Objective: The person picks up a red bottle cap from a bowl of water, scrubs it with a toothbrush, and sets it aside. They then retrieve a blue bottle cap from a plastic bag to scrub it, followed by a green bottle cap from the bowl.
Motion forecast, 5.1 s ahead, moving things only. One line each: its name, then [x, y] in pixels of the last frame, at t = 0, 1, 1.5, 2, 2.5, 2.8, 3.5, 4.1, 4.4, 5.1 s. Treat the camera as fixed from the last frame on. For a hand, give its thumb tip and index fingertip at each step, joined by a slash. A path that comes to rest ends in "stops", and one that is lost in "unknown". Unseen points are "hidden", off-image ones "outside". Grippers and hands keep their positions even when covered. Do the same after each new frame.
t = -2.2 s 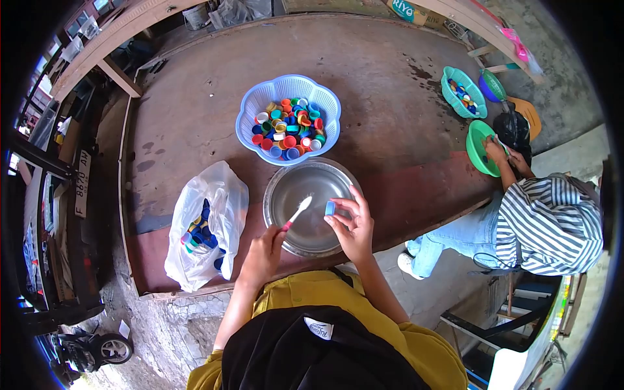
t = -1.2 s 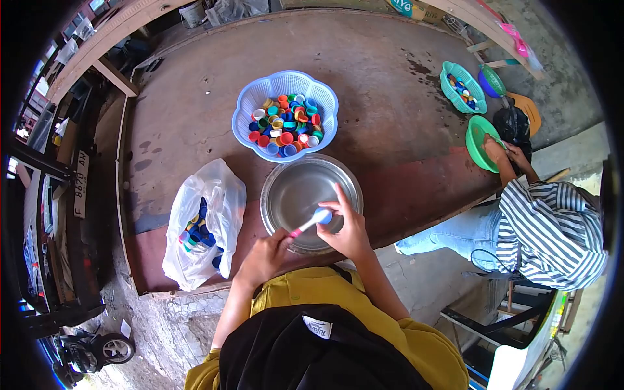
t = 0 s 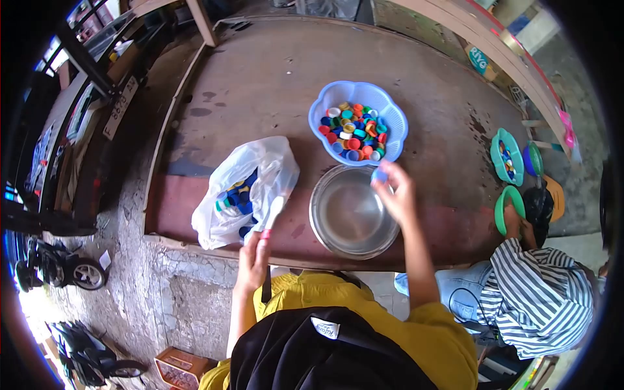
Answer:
pink and white toothbrush: [269, 225] [168, 245] [194, 222] [284, 213] [329, 223] [331, 213] [322, 167] [297, 144] [309, 176] [351, 213]
teal green bottle cap: hidden hidden [234, 203] [367, 216] [361, 213] [368, 212] [427, 186] [393, 196] [375, 205] [374, 208]
left hand: [265, 239]/[269, 244] [167, 257]/[175, 264] [189, 233]/[196, 240] [272, 227]/[271, 237] [319, 238]/[311, 245] [322, 227]/[315, 234] [310, 189]/[314, 199] [288, 162]/[292, 169] [296, 187]/[293, 190] [339, 223]/[335, 224]
right hand: [375, 181]/[382, 162] [224, 215]/[223, 211] [235, 214]/[238, 207] [362, 223]/[373, 205] [361, 220]/[362, 207] [366, 218]/[364, 204] [420, 194]/[431, 173] [388, 207]/[394, 185] [374, 215]/[373, 196] [368, 217]/[381, 190]

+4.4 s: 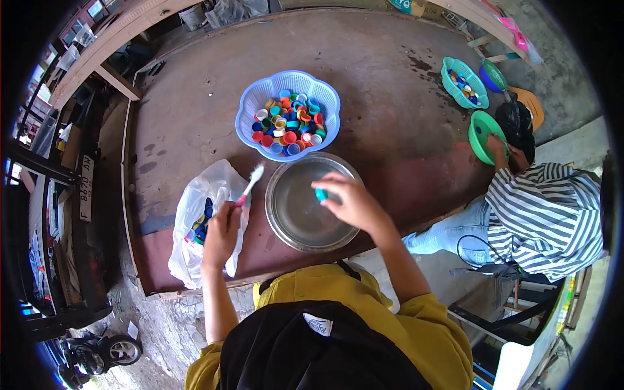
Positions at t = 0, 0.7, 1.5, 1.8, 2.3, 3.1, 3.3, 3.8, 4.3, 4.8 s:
pink and white toothbrush: [246, 193] [301, 211] [307, 225] [310, 229] [313, 229] [313, 228] [303, 218] [308, 218] [295, 206] [300, 214]
teal green bottle cap: [321, 194] [323, 197] [330, 207] [329, 208] [328, 210] [336, 205] [330, 206] [333, 206] [337, 203] [335, 213]
left hand: [237, 209]/[237, 211] [291, 226]/[290, 227] [292, 237]/[291, 241] [294, 238]/[292, 244] [292, 235]/[291, 235] [300, 242]/[298, 239] [293, 233]/[290, 231] [296, 230]/[294, 230] [286, 221]/[284, 220] [288, 226]/[286, 223]
right hand: [325, 203]/[314, 186] [321, 208]/[321, 176] [329, 216]/[350, 177] [328, 217]/[350, 180] [328, 219]/[348, 181] [345, 208]/[333, 194] [340, 209]/[333, 193] [342, 208]/[333, 195] [346, 206]/[335, 196] [344, 205]/[330, 213]

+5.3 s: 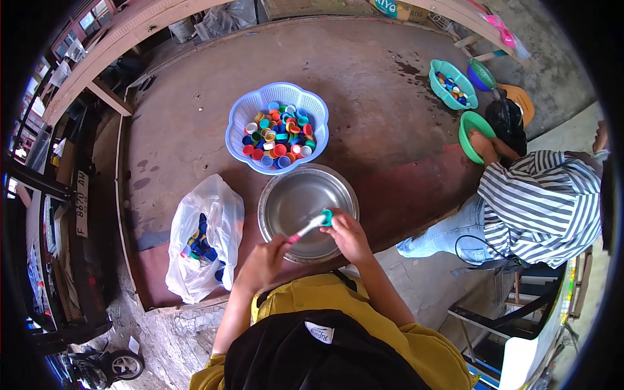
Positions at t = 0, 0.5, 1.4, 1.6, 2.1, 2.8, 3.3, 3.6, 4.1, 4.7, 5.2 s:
pink and white toothbrush: [302, 232] [300, 230] [289, 225] [303, 234] [295, 231] [293, 227] [303, 234] [284, 224] [301, 233] stops
left hand: [287, 245]/[286, 244] [288, 241]/[288, 240] [277, 238]/[277, 239] [290, 248]/[289, 251] [283, 244]/[280, 246] [283, 242]/[281, 243] [287, 247]/[285, 247] [280, 242]/[278, 243] [289, 248]/[288, 247] stops
right hand: [336, 217]/[325, 210] [327, 225]/[330, 207] [327, 228]/[330, 212] [328, 228]/[333, 212] [329, 227]/[327, 211] [331, 221]/[333, 201] [330, 223]/[331, 208] [327, 224]/[334, 205] [329, 222]/[331, 205] [331, 220]/[333, 199] [326, 223]/[332, 205]

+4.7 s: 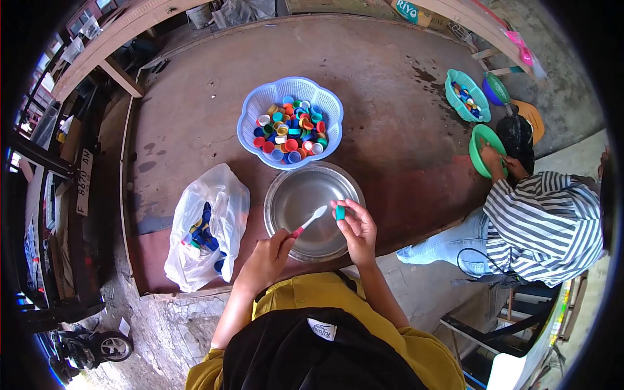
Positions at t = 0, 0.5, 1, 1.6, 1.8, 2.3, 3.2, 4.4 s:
pink and white toothbrush: [304, 226] [308, 228] [301, 228] [316, 239] [313, 235] [313, 240] [148, 290] [228, 258]
white bottle cap with blue top: hidden hidden hidden hidden hidden hidden [181, 262] [311, 227]
left hand: [292, 241]/[289, 242] [296, 242]/[293, 243] [291, 240]/[289, 241] [302, 252]/[299, 253] [300, 249]/[296, 247] [302, 254]/[299, 249] [157, 303]/[164, 309] [221, 275]/[223, 277]
right hand: [339, 220]/[343, 199] [334, 223]/[341, 205] [342, 218]/[346, 193] [355, 217]/[343, 200] [353, 217]/[340, 204] [349, 215]/[334, 214] [214, 208]/[213, 199] [312, 229]/[317, 215]

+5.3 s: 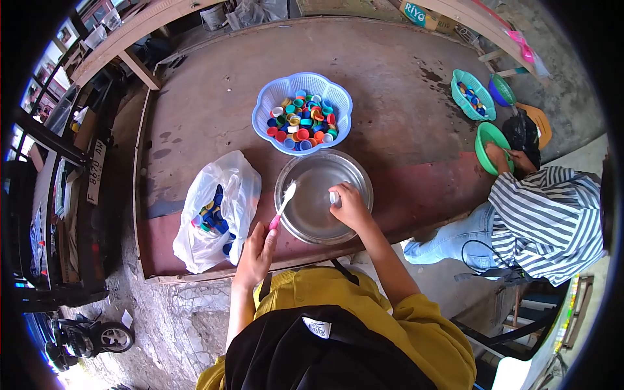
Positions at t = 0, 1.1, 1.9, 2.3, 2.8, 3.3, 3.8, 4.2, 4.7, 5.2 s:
pink and white toothbrush: [280, 213] [276, 180] [277, 193] [315, 209] [312, 207] [314, 211] [313, 209] [315, 210] [309, 203] [321, 205]
white bottle cap with blue top: [334, 198] [340, 157] [328, 186] [331, 190] [335, 192] [333, 194] [334, 192] [335, 189] [333, 190] [342, 192]
left hand: [275, 229]/[270, 239] [268, 196]/[270, 201] [270, 208]/[274, 217] [302, 220]/[302, 225] [300, 219]/[298, 221] [304, 220]/[301, 220] [299, 218]/[297, 221] [301, 218]/[300, 220] [299, 215]/[295, 218] [311, 217]/[307, 222]
right hand: [332, 205]/[330, 190] [339, 169]/[340, 151] [327, 197]/[330, 170] [328, 203]/[338, 170] [329, 204]/[352, 163] [329, 206]/[348, 165] [330, 204]/[347, 167] [333, 203]/[335, 183] [334, 204]/[333, 185] [336, 196]/[339, 189]

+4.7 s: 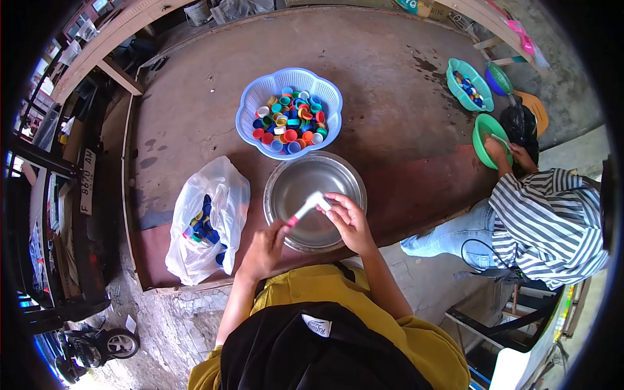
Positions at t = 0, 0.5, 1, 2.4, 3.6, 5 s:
pink and white toothbrush: [298, 215] [312, 217] [310, 220] stops
white bottle cap with blue top: [323, 203] [333, 203] [333, 205] [335, 202] [332, 202] [334, 196]
left hand: [288, 229]/[285, 232] [301, 231]/[298, 235] [299, 235]/[296, 238] stops
right hand: [325, 215]/[324, 194] [328, 205]/[330, 197] [330, 204]/[340, 196] [329, 204]/[333, 198] [329, 205]/[336, 196] [335, 200]/[341, 186]

